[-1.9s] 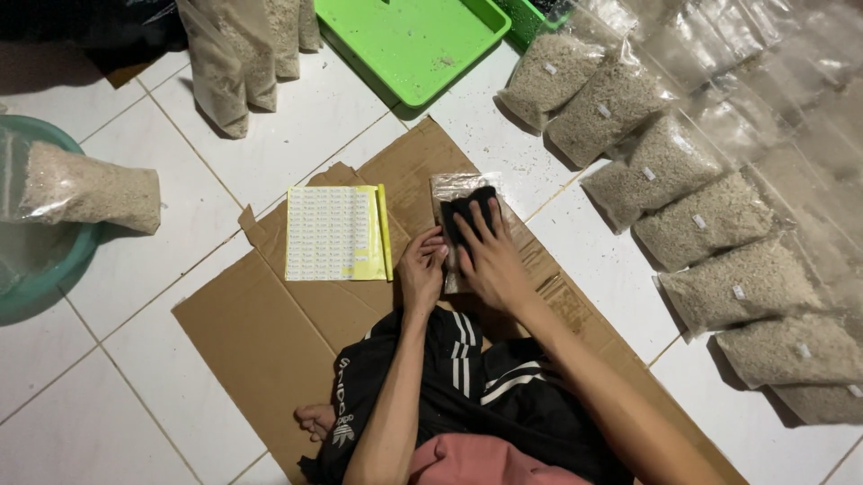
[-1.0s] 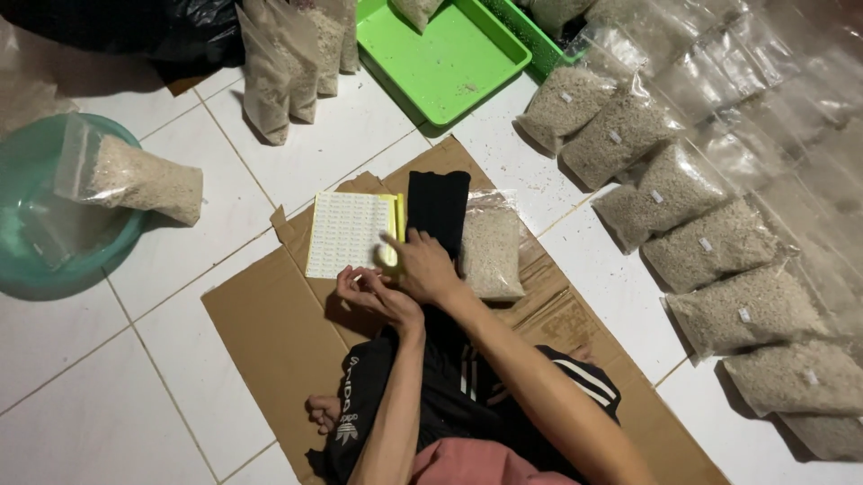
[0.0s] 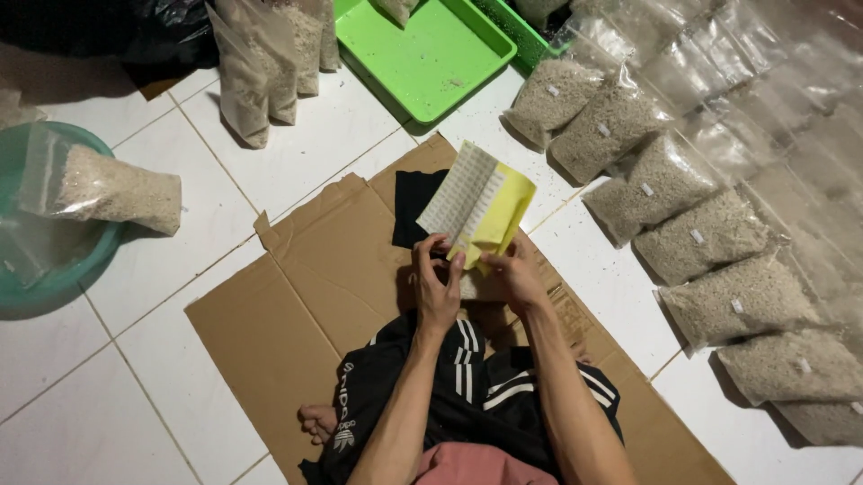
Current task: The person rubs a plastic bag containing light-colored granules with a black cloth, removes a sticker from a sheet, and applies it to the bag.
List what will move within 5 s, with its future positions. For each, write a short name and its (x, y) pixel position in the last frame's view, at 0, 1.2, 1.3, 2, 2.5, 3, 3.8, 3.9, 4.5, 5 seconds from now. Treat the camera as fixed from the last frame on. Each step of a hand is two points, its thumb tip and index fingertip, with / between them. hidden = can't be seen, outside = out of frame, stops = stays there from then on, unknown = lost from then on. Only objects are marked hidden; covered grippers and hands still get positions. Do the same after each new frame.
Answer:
left hand: (459, 251)/(445, 236) (457, 248)/(451, 248) (458, 249)/(452, 248) (459, 250)/(453, 248) (460, 252)/(454, 247) (458, 252)/(456, 251) (466, 249)/(461, 248) stops
right hand: (474, 260)/(478, 234) (468, 249)/(478, 220) (469, 250)/(479, 220) (468, 249)/(479, 218) (465, 242)/(475, 228) stops

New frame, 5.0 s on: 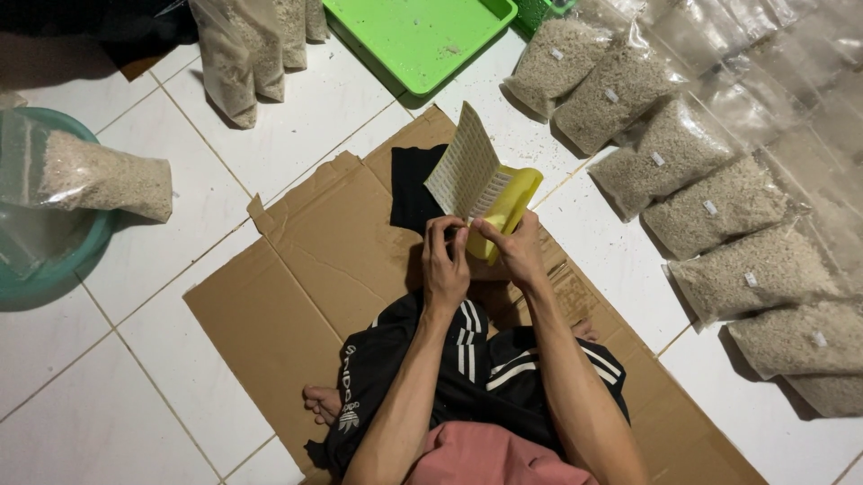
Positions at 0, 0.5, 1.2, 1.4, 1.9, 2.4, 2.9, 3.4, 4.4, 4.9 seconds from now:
yellow sheet of white stickers: (480, 183) (478, 183) (433, 206) (358, 234) stops
clear plastic bag of granules: (483, 267) (483, 267) (483, 267) (483, 267) (483, 267) (483, 267) (483, 267) (483, 267) (483, 267) (485, 184)
small white sticker: (468, 222) (463, 225) (316, 253) (372, 232) (476, 225) stops
left hand: (462, 228)/(463, 228) (453, 230)/(457, 234) (313, 262)/(317, 260) (364, 239)/(366, 236) (475, 219)/(470, 226) (474, 218)/(471, 224) (475, 217)/(472, 225) (474, 218)/(472, 226) (462, 218)/(459, 202) (453, 220)/(452, 207)
right hand: (467, 218)/(483, 216) (471, 217)/(485, 214) (427, 218)/(438, 198) (453, 208)/(472, 177) (487, 223)/(493, 217) (487, 225)/(491, 222) (487, 228)/(492, 226) (486, 228)/(492, 226) (488, 225)/(492, 218) (488, 222)/(504, 204)

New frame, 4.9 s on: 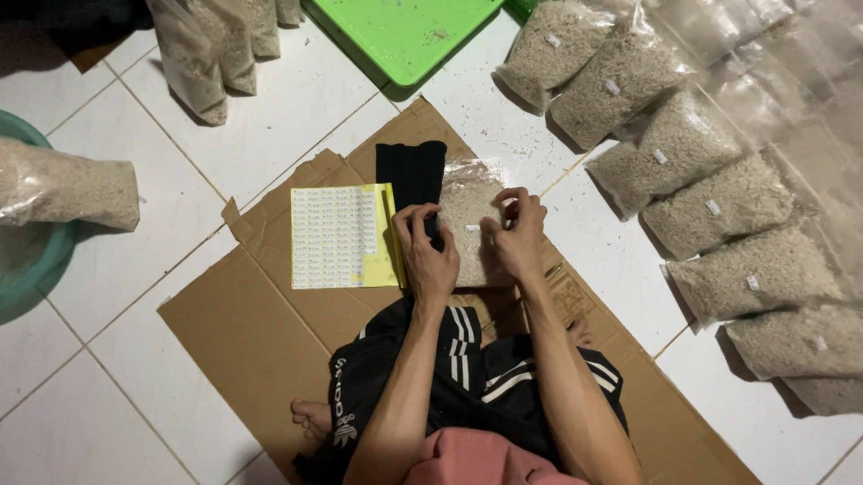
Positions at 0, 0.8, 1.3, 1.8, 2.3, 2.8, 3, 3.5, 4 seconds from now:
black cloth: (413, 176) (413, 176) (413, 176) (413, 176) (413, 177) (395, 179) (392, 183) (374, 182) (377, 180)
clear plastic bag of granules: (473, 224) (485, 234) (700, 221) (698, 223) (692, 221) (700, 217) stops
small white sticker: (472, 228) (480, 241) (679, 227) (683, 224) (690, 228) stops
left hand: (441, 226)/(439, 213) (415, 219)/(424, 220) (424, 230)/(445, 221) (427, 232)/(445, 226) (431, 232)/(442, 219) (413, 224)/(402, 198) (414, 223)/(394, 197) (396, 216)/(375, 196) (396, 213)/(380, 193)
right hand: (479, 224)/(495, 205) (486, 238)/(526, 180) (679, 221)/(758, 219) (685, 228)/(761, 231) (627, 253)/(654, 260) (639, 256)/(662, 252) (626, 245)/(645, 233) (499, 152)/(496, 136) (418, 89)/(415, 78)

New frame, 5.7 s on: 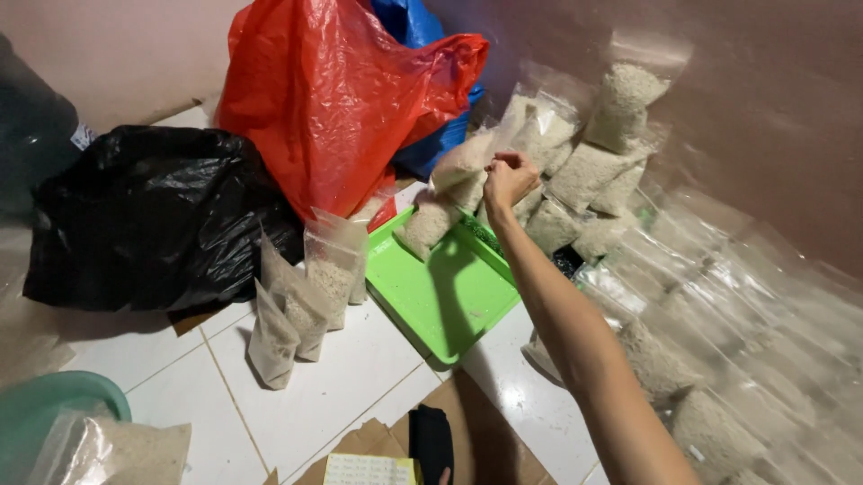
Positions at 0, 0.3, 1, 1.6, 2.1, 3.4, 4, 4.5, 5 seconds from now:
black cloth: hidden (440, 474) outside outside outside outside outside outside outside
clear plastic bag of granules: (467, 163) (505, 278) outside outside outside outside outside outside outside
right hand: (495, 164)/(494, 156) (518, 253)/(505, 239) outside/(593, 480) outside outside outside/(736, 459) (774, 478)/(751, 456) outside/(726, 455) outside

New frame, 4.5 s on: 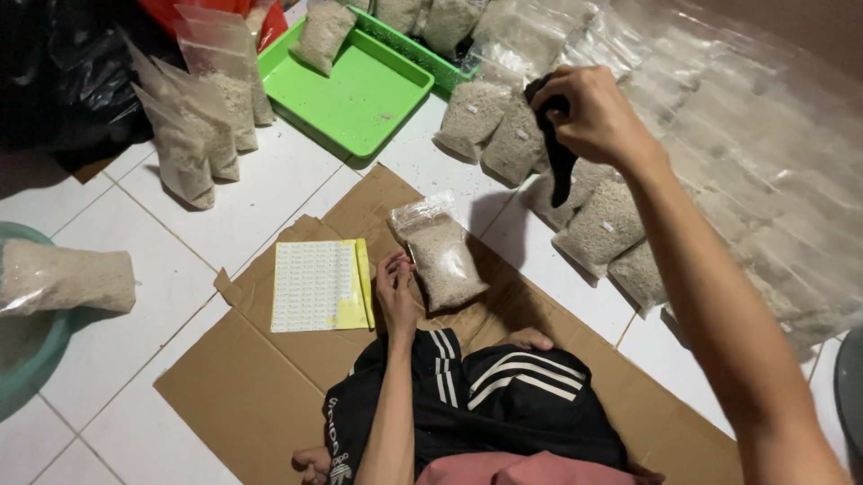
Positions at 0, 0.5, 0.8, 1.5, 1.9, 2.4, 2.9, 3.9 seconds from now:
black cloth: (554, 139) (453, 255) (457, 255) (490, 207) (430, 255) (429, 228) (434, 230) (422, 251)
left hand: (403, 261)/(402, 251) (423, 259)/(396, 244) (418, 259)/(396, 243) (403, 259)/(397, 248) (402, 260)/(395, 251) (419, 270)/(411, 257) (421, 270)/(416, 258) (410, 282)/(407, 269)
right hand: (557, 121)/(534, 107) (487, 237)/(482, 216) (500, 256)/(487, 224) (478, 217)/(474, 181) (454, 261)/(436, 233) (429, 247)/(422, 216) (441, 257)/(427, 228) (421, 289)/(404, 266)

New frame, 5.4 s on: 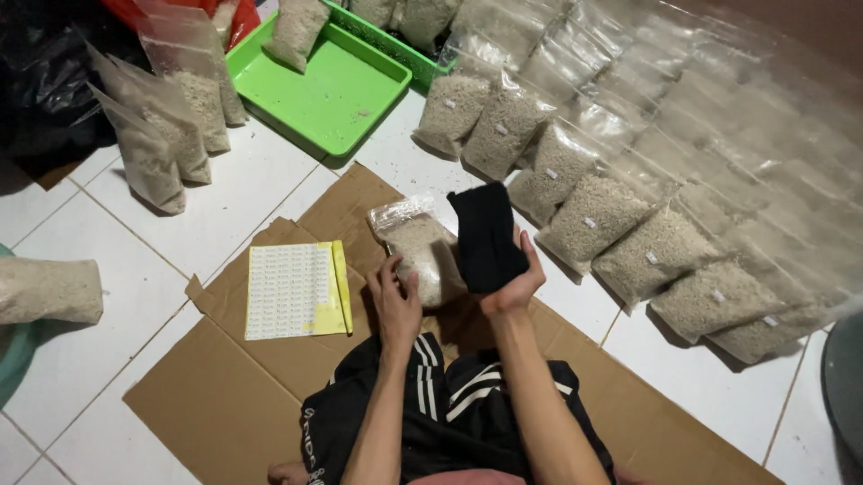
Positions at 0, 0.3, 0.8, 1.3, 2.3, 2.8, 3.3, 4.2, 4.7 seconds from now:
black cloth: (487, 237) (490, 232) (498, 231) (480, 249) (476, 263) (460, 236) (447, 201) (443, 225) (409, 305)
clear plastic bag of granules: (419, 252) (413, 242) (413, 246) (445, 201) (465, 180) (433, 197) (478, 242) (390, 250) (309, 265)
left hand: (414, 274)/(399, 257) (461, 289)/(455, 259) (451, 268)/(438, 262) (477, 258)/(475, 230) (492, 230)/(486, 209) (448, 231)/(450, 219) (483, 267)/(488, 249) (412, 246)/(374, 244) (304, 259)/(298, 279)
right hand: (526, 230)/(509, 207) (516, 229)/(511, 208) (509, 233)/(518, 205) (494, 224)/(470, 205) (505, 225)/(475, 206) (500, 225)/(443, 206) (527, 228)/(457, 199) (451, 249)/(470, 184) (431, 311)/(416, 293)

